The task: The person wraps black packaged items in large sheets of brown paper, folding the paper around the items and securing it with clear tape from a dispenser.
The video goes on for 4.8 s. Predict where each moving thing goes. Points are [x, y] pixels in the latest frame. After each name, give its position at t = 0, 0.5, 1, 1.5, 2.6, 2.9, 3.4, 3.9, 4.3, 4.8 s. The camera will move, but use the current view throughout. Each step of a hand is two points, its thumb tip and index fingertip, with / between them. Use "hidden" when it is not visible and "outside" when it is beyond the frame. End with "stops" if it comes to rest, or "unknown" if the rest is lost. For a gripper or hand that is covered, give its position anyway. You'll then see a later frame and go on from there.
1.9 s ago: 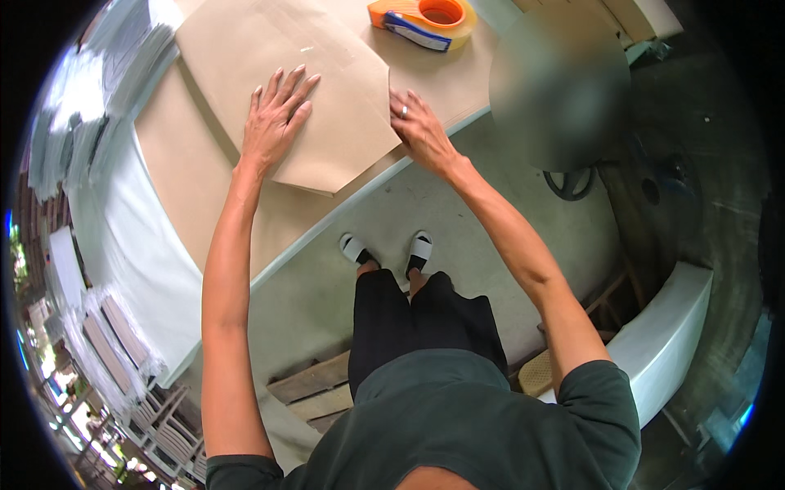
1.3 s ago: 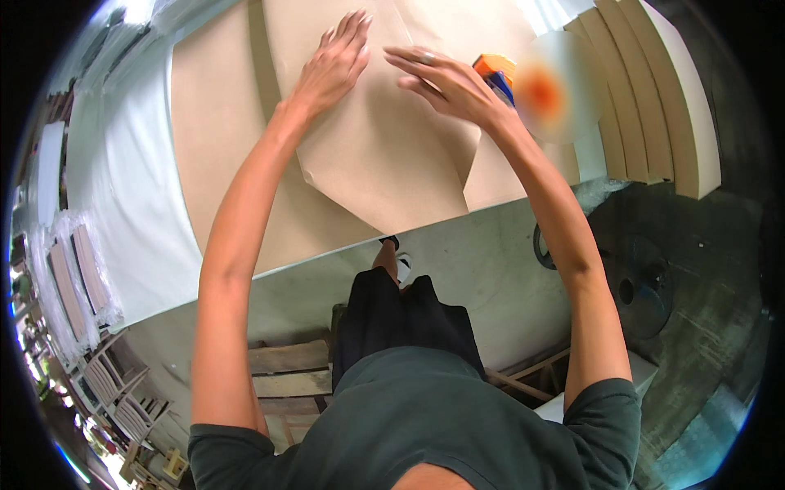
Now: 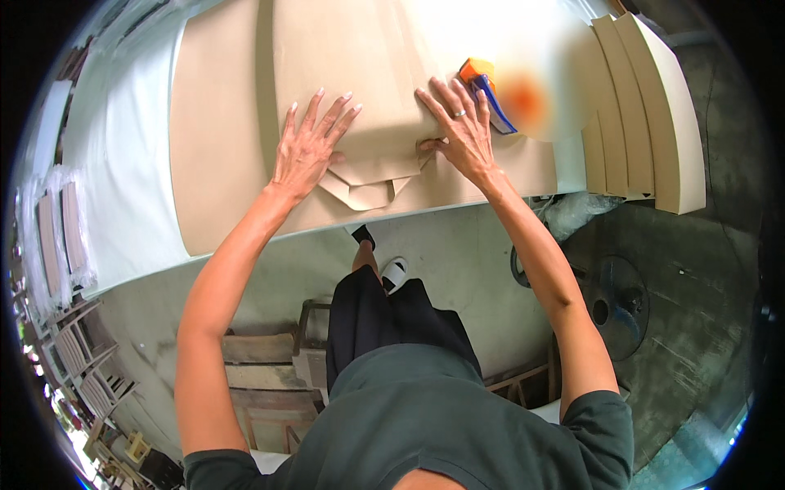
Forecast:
brown paper-wrapped package: [356, 64] [353, 74] [355, 84] [350, 86] [357, 71] [357, 61] [345, 48] [345, 42] [347, 37] [355, 34]
left hand: [340, 158]/[360, 107] [336, 152]/[358, 104] [336, 154]/[362, 103] [337, 152]/[365, 102] [336, 153]/[358, 103] [324, 175]/[337, 120] [347, 151]/[342, 113] [342, 134]/[330, 117] [328, 129]/[285, 131] [346, 117]/[313, 158]
right hand: [424, 147]/[420, 94] [395, 211]/[381, 169] [416, 176]/[404, 161] [351, 202]/[349, 172] [390, 160]/[382, 145] [401, 143]/[389, 141] [386, 133]/[388, 132] [386, 134]/[379, 115] [385, 134]/[370, 124] [479, 112]/[493, 75]

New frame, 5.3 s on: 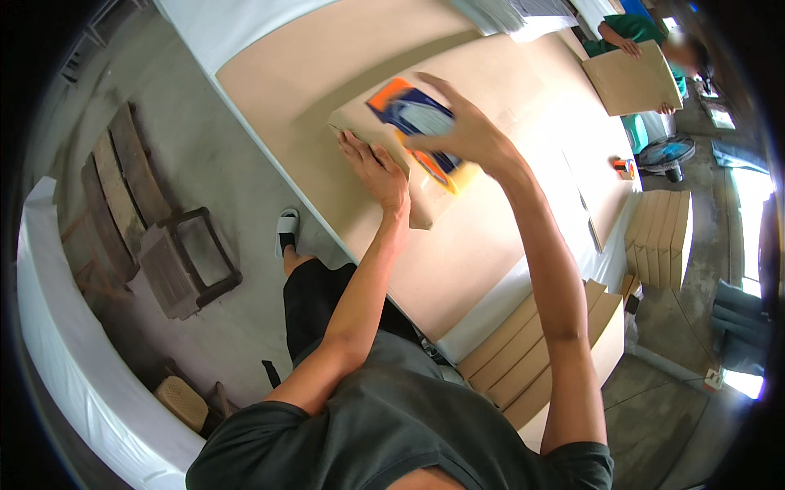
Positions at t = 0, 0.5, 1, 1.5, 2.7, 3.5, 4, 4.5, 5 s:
brown paper-wrapped package: [472, 92] [466, 119] [453, 110] [455, 113] [442, 110] [468, 111] [555, 69] [560, 65] [587, 35]
orange and blue tape dispenser: [424, 132] [411, 139] [441, 182] [449, 188] [516, 241] stops
left hand: [380, 142]/[350, 130] [375, 141]/[351, 129] [374, 144]/[352, 126] [377, 134]/[354, 122] [384, 93]/[397, 71] [451, 46]/[454, 43] outside outside outside
right hand: [416, 148]/[427, 91] [376, 119]/[381, 117] [422, 171]/[415, 148] [429, 184]/[423, 155] [487, 223]/[513, 198] [512, 163]/[511, 174] [567, 197]/[593, 203] [584, 194]/[620, 173] [626, 184]/[648, 146]

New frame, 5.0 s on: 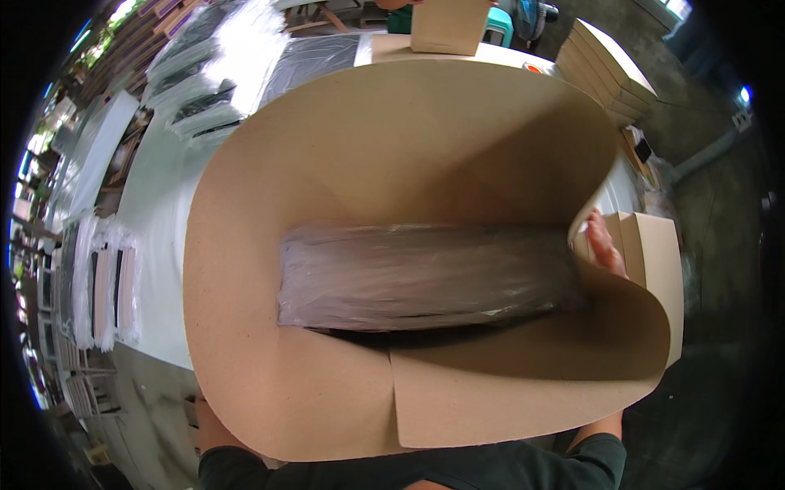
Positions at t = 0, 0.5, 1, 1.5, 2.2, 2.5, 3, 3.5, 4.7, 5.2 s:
brown paper-wrapped package: [423, 269] [404, 272] [416, 285] [392, 276] [374, 253] [451, 219] [445, 206] [443, 231] [453, 272] [447, 242]
left hand: [305, 312]/[305, 250] [318, 296]/[293, 252] [334, 302]/[316, 251] [314, 329]/[279, 272] [295, 283]/[283, 209] [327, 281]/[328, 208] [346, 254]/[314, 184] [339, 266]/[336, 213] [330, 336]/[338, 276] [334, 309]/[340, 270]
right hand: [548, 337]/[548, 271] [504, 421]/[537, 307] [427, 427]/[417, 411] [416, 361]/[419, 377] [395, 319]/[386, 306] [680, 329]/[697, 238] [519, 244]/[571, 185] [554, 303]/[543, 224] [572, 339]/[554, 292] [545, 290]/[550, 282]

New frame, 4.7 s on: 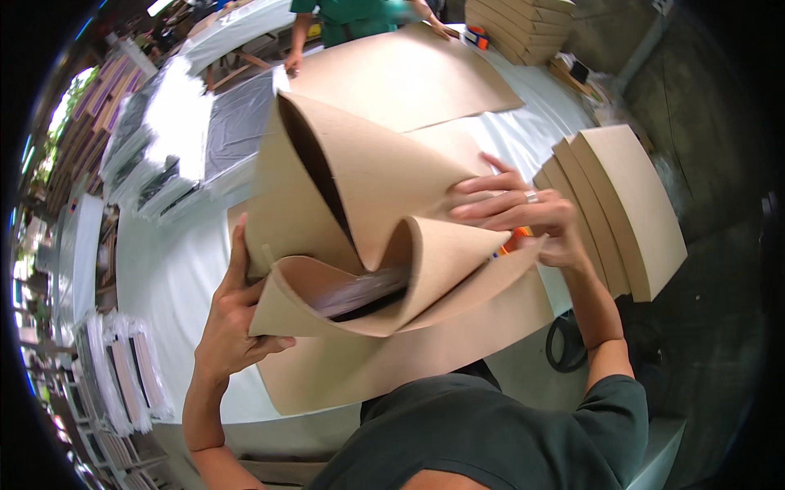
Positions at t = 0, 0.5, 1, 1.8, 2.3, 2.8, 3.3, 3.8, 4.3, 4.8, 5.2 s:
brown paper-wrapped package: [374, 251] [359, 226] [368, 228] [326, 249] [333, 244] [324, 275] [344, 235] [330, 216] [292, 196] [337, 266] [344, 280]
left hand: [300, 343]/[293, 290] [293, 317]/[290, 284] [311, 332]/[305, 273] [312, 323]/[292, 265] [303, 303]/[282, 255] [287, 295]/[273, 253] [263, 306]/[269, 248] [244, 297]/[224, 224] [229, 319]/[238, 258] [383, 392]/[398, 380] [470, 385]/[487, 364]
right hand: [514, 275]/[479, 235] [468, 236]/[469, 227] [467, 158]/[432, 107] [234, 270]/[243, 220] [293, 141]/[308, 90] [259, 293]/[255, 288] [479, 211]/[467, 194] [516, 154]/[485, 158] [437, 162]/[419, 159] [266, 239]/[285, 229] [296, 235]/[286, 226]

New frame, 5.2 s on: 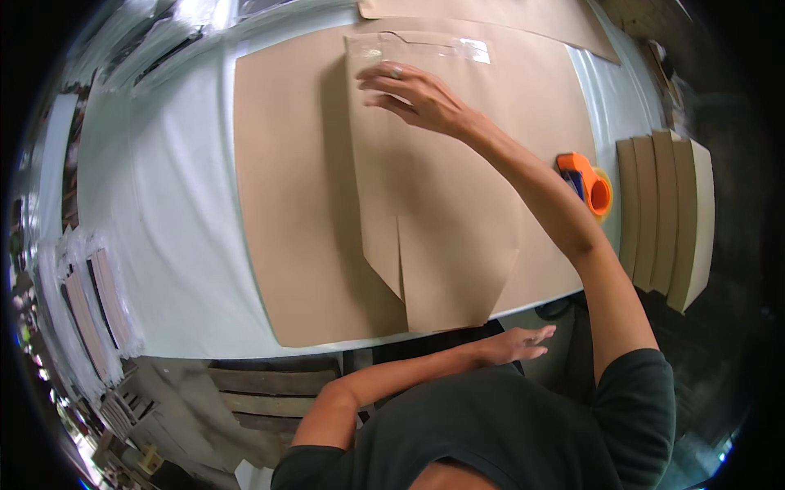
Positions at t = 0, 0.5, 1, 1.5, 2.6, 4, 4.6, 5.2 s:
brown paper-wrapped package: [432, 184] [454, 177] [448, 188] [450, 170] [447, 187] [441, 180] [450, 186] [442, 179]
left hand: [540, 347]/[551, 323] [454, 213]/[464, 178] [420, 236]/[442, 202] [423, 227]/[452, 187] [412, 231]/[447, 192] [399, 235]/[443, 196] [402, 221]/[450, 190] [398, 228]/[442, 195]
right hand: [373, 102]/[358, 86] [457, 253]/[454, 209] [469, 236]/[469, 208] [488, 222]/[491, 197] [448, 291]/[438, 269] [415, 272]/[398, 256] [431, 300]/[417, 253] [449, 274]/[430, 247]

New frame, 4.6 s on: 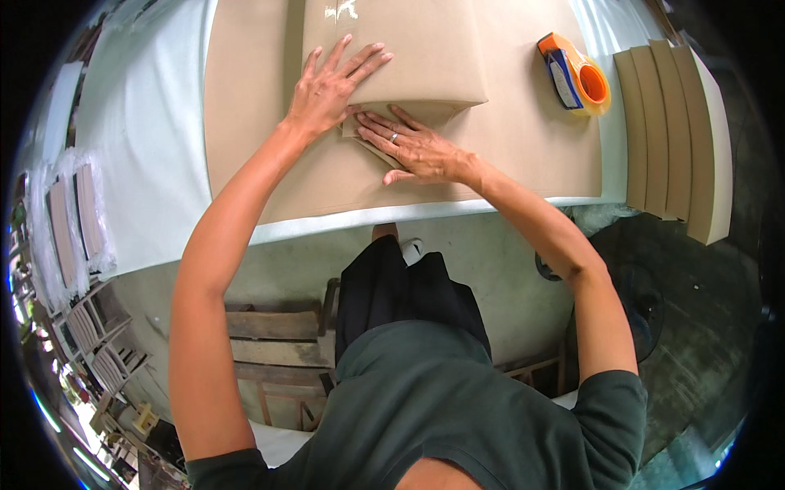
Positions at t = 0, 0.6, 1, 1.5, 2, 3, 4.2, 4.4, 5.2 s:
brown paper-wrapped package: [390, 51] [382, 47] [386, 41] [387, 31] [388, 27] [382, 24] [372, 24] [394, 24] [383, 30]
orange and blue tape dispenser: [574, 77] [574, 77] [574, 77] [574, 77] [574, 77] [574, 77] [451, 32] [368, 53] [518, 64]
left hand: [349, 104]/[391, 56] [346, 112]/[383, 62] [348, 107]/[386, 57] [360, 105]/[392, 61] [358, 125]/[381, 72] [377, 92]/[346, 42] [374, 97]/[343, 119] [372, 96]/[341, 119] [371, 103]/[345, 115]
right hand: [380, 184]/[360, 128] [401, 154]/[381, 129] [408, 154]/[396, 114] [407, 114]/[404, 106] [413, 116]/[404, 111] [390, 86]/[397, 75] [453, 54]/outside [322, 78]/[310, 68] [495, 75]/[465, 68]

